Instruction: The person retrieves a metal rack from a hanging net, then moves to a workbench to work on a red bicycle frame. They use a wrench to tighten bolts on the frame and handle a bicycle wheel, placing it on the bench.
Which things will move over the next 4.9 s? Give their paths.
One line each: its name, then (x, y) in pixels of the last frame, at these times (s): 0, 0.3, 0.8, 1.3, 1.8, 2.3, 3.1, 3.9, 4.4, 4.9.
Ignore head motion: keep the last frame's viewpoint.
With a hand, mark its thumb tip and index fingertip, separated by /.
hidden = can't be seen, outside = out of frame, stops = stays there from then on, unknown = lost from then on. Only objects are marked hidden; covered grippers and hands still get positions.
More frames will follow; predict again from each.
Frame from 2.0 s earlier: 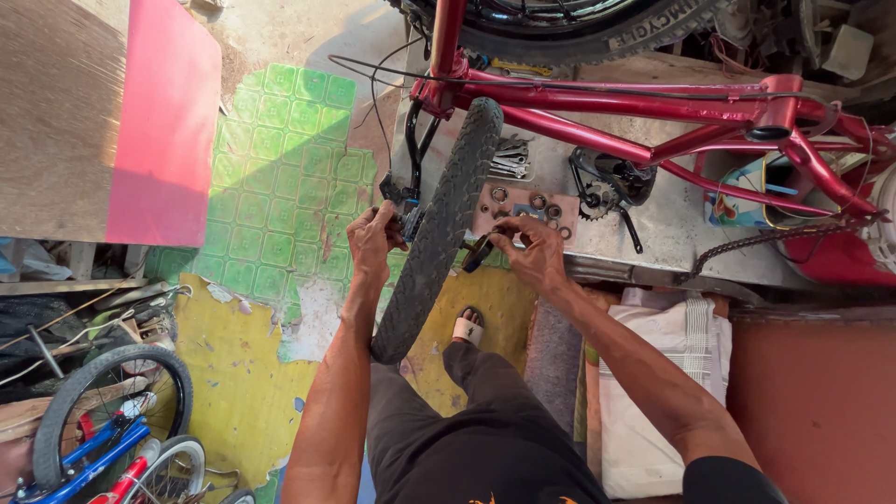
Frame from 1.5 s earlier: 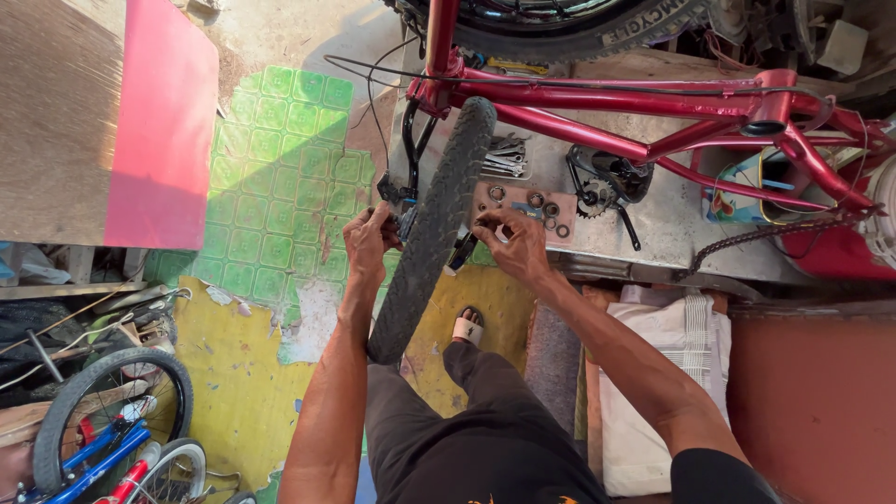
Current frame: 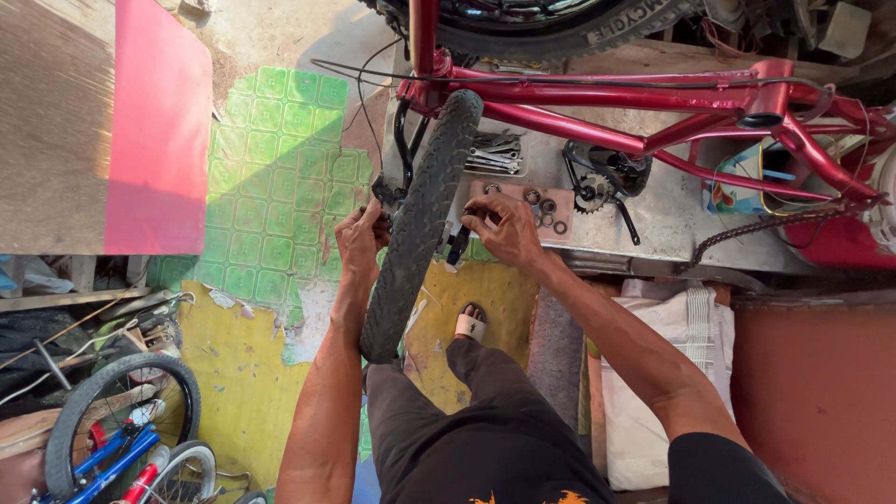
right hand: (466, 219)/(466, 210) (467, 222)/(467, 213) (466, 218)/(467, 207) (465, 214)/(468, 203) (468, 213)/(466, 205) (472, 209)/(470, 203) (499, 210)/(497, 199) (481, 210)/(478, 198) (481, 219)/(483, 212) (556, 225)/(563, 212)

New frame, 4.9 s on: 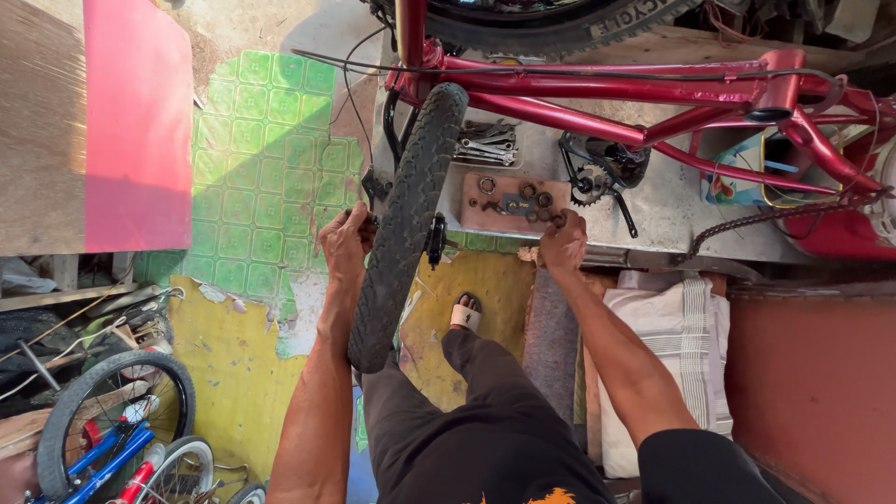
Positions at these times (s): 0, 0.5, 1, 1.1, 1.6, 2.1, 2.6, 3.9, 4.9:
right hand: (551, 220)/(558, 206) (492, 238)/(494, 228) (438, 274)/(465, 216) (435, 276)/(462, 215) (428, 275)/(459, 213) (427, 276)/(460, 212) (430, 279)/(463, 215) (488, 222)/(489, 215) (464, 131)/(460, 121)

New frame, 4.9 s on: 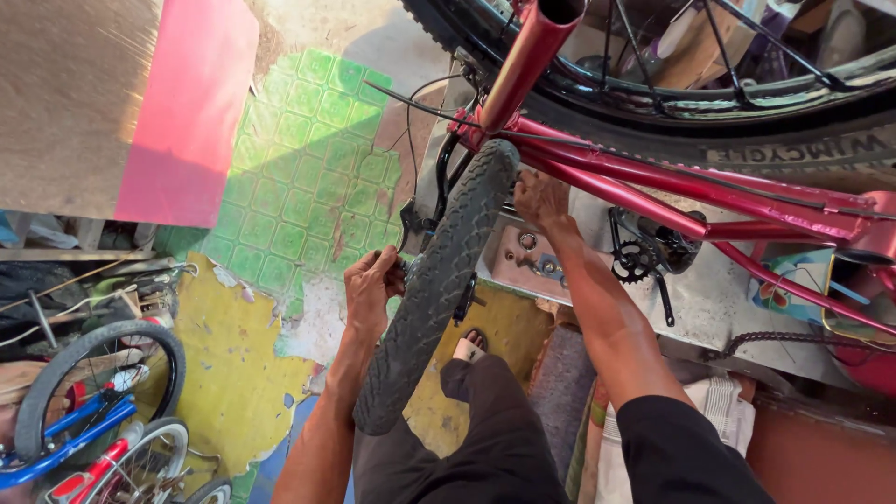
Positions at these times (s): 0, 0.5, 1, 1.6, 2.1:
right hand: (517, 182)/(515, 171) (505, 198)/(509, 175) (508, 202)/(508, 179) (517, 201)/(513, 189) (523, 209)/(523, 200)

